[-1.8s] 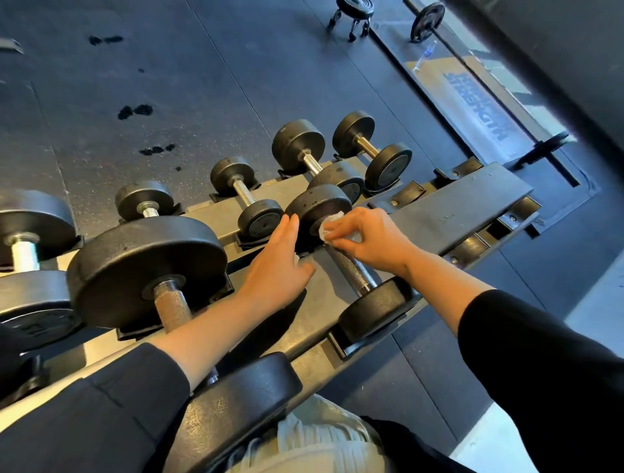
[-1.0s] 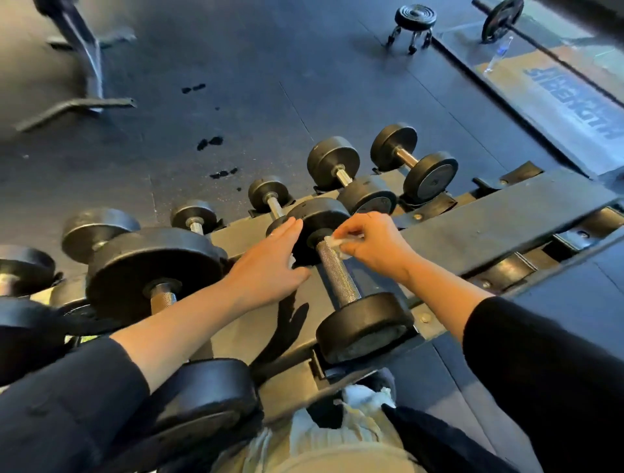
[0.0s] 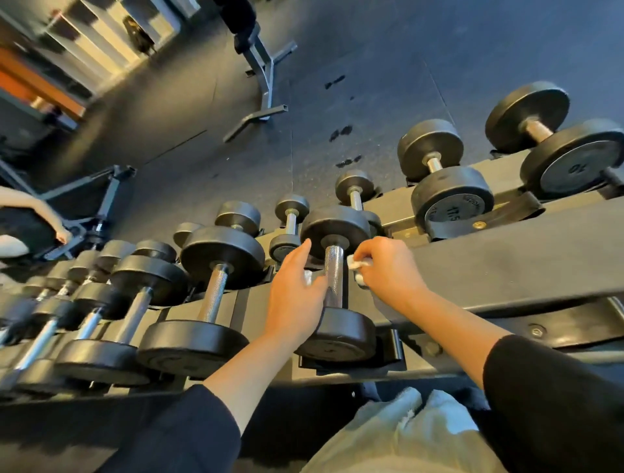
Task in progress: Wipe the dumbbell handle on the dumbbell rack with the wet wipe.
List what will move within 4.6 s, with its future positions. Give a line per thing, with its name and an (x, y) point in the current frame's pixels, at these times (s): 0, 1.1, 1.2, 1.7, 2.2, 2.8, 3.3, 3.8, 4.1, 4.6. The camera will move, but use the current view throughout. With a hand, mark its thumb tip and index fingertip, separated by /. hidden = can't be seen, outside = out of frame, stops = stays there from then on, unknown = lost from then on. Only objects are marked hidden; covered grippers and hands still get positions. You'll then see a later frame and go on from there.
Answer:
white wet wipe: (357, 268) (319, 278) (319, 292) (348, 265) outside hidden hidden outside outside outside
small balled-up white wipe: (308, 278) (294, 280) (292, 278) (315, 265) (618, 235) hidden outside outside outside outside
left hand: (330, 267)/(310, 235) (311, 274)/(301, 238) (305, 275)/(298, 240) (331, 259)/(327, 228) outside unknown
right hand: (359, 265)/(351, 253) (325, 287)/(314, 279) (324, 303)/(314, 300) (354, 272)/(342, 264) outside unknown

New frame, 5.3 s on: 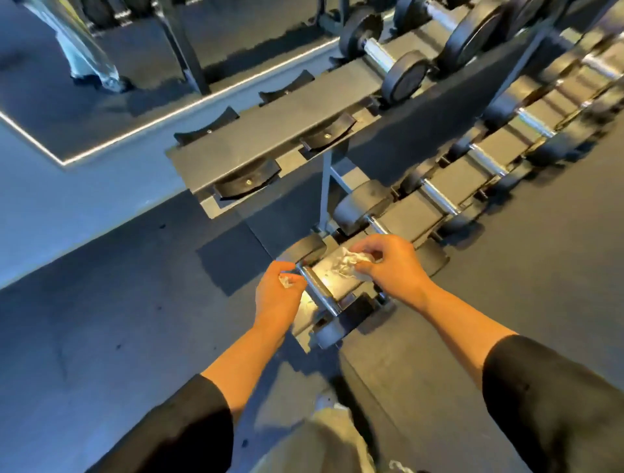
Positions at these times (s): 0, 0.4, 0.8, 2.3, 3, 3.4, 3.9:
white wet wipe: (355, 263) (364, 255) (350, 269) hidden (332, 302) (307, 292) (305, 296)
small balled-up white wipe: (286, 281) (322, 285) (334, 305) (319, 308) (308, 323) stops
left hand: (298, 278)/(298, 269) (332, 281)/(332, 273) (335, 297)/(335, 291) (319, 305)/(308, 295) (308, 324)/(298, 310) (310, 332)/(299, 313) (311, 326)/(299, 313)
right hand: (353, 266)/(349, 252) (370, 258)/(358, 247) (354, 267)/(345, 260) (336, 303)/(328, 305) (339, 298)/(330, 309) (323, 291)/(313, 296) (314, 289)/(304, 295)

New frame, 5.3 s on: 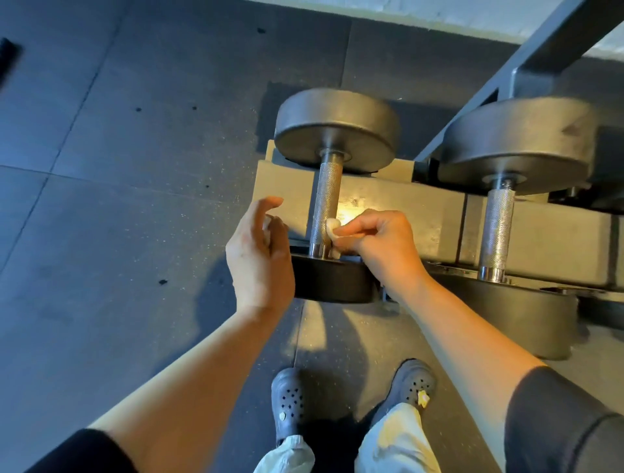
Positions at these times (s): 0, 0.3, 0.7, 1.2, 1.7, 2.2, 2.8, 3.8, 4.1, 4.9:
white wet wipe: (333, 231) (404, 209) (483, 196) (491, 258) (515, 263) (520, 215) (517, 214) (522, 265) (622, 237) outside
small balled-up white wipe: (267, 230) (351, 256) (461, 289) (458, 297) (469, 278) (493, 271) (524, 262) (525, 263) (600, 260) (611, 291)
left hand: (270, 220)/(284, 201) (313, 202)/(312, 182) (509, 288)/(481, 246) (519, 290)/(478, 260) (489, 262)/(489, 263) (547, 247)/(529, 220) (550, 253)/(516, 228) (555, 252)/(519, 230) (619, 254)/(610, 234) outside
right hand: (331, 238)/(333, 232) (402, 214)/(399, 202) (507, 218)/(487, 212) (519, 257)/(491, 253) (516, 272)/(508, 263) (522, 228)/(518, 219) (517, 215)/(515, 201) (512, 270)/(518, 256) (619, 242)/(621, 220) outside

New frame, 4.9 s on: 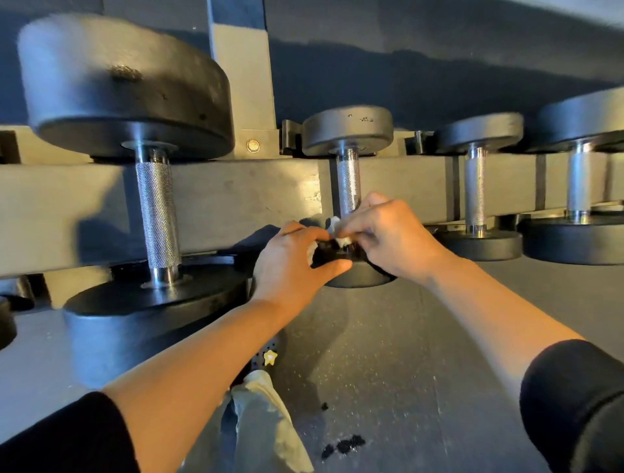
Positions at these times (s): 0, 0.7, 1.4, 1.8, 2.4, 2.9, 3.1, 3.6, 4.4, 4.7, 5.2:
white wet wipe: (339, 231) (346, 183) (364, 173) (366, 232) (357, 178) (365, 188) (352, 174) (358, 236) (350, 223) (443, 195) (462, 168)
small balled-up white wipe: (312, 252) (318, 259) (326, 244) (327, 237) (328, 225) (321, 226) (319, 227) (324, 228) (323, 233) (395, 220) (459, 229)
left hand: (349, 259)/(331, 232) (349, 260)/(336, 249) (345, 232)/(346, 237) (346, 222)/(363, 216) (337, 223)/(343, 207) (331, 225)/(337, 209) (329, 225)/(336, 210) (331, 226)/(336, 213) (333, 225)/(330, 203) (409, 209)/(407, 185) (467, 222)/(462, 201)
right hand: (356, 237)/(336, 235) (359, 199)/(350, 189) (366, 175)/(362, 160) (368, 236)/(363, 229) (356, 183)/(354, 171) (368, 192)/(366, 182) (357, 177)/(350, 160) (358, 238)/(359, 237) (369, 239)/(346, 239) (453, 206)/(441, 188) (472, 188)/(460, 187)

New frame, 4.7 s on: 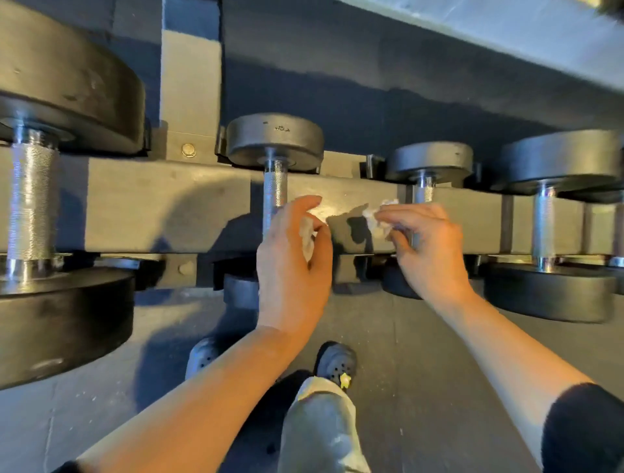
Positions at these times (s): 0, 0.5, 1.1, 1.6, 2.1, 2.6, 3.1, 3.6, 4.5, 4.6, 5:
white wet wipe: (380, 219) (415, 197) (424, 227) (431, 229) (441, 194) (443, 253) (428, 216) (441, 212) (533, 215) (543, 204) (529, 218)
small balled-up white wipe: (307, 237) (401, 259) (403, 263) (423, 236) (417, 233) (402, 234) (399, 236) (396, 237) (529, 233) (529, 236) (530, 248)
left hand: (324, 227)/(323, 201) (409, 253)/(406, 230) (408, 257)/(407, 241) (429, 230)/(427, 219) (414, 236)/(424, 217) (400, 238)/(413, 223) (396, 239)/(411, 226) (395, 240)/(409, 226) (538, 230)/(545, 216) (539, 233)/(541, 220) (539, 243)/(538, 231)
right hand: (392, 233)/(376, 211) (426, 219)/(412, 216) (437, 229)/(422, 218) (446, 242)/(429, 237) (447, 201)/(441, 199) (438, 252)/(439, 238) (428, 219)/(430, 210) (447, 218)/(447, 203) (546, 225)/(533, 211) (560, 214)/(546, 196) (544, 227)/(533, 233)

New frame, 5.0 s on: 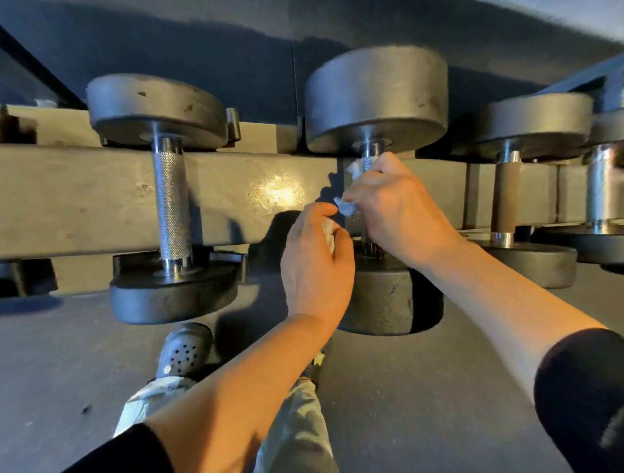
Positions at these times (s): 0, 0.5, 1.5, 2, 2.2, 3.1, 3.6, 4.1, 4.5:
white wet wipe: (350, 190) (388, 169) (391, 185) (402, 228) (407, 174) (387, 179) (399, 194) (388, 223) (508, 179)
small balled-up white wipe: (330, 233) (334, 229) (390, 230) (402, 230) (397, 231) (398, 234) (389, 233) (387, 232) (499, 216)
left hand: (341, 226)/(339, 208) (343, 226)/(340, 210) (412, 219)/(399, 207) (430, 224)/(401, 189) (422, 223)/(394, 190) (421, 225)/(396, 202) (405, 229)/(391, 206) (407, 227)/(390, 202) (512, 214)/(517, 196)
right hand: (370, 200)/(356, 210) (396, 188)/(386, 172) (396, 190)/(388, 177) (397, 229)/(402, 221) (410, 177)/(412, 161) (390, 188)/(382, 165) (401, 202)/(401, 176) (390, 230)/(394, 230) (504, 193)/(504, 177)

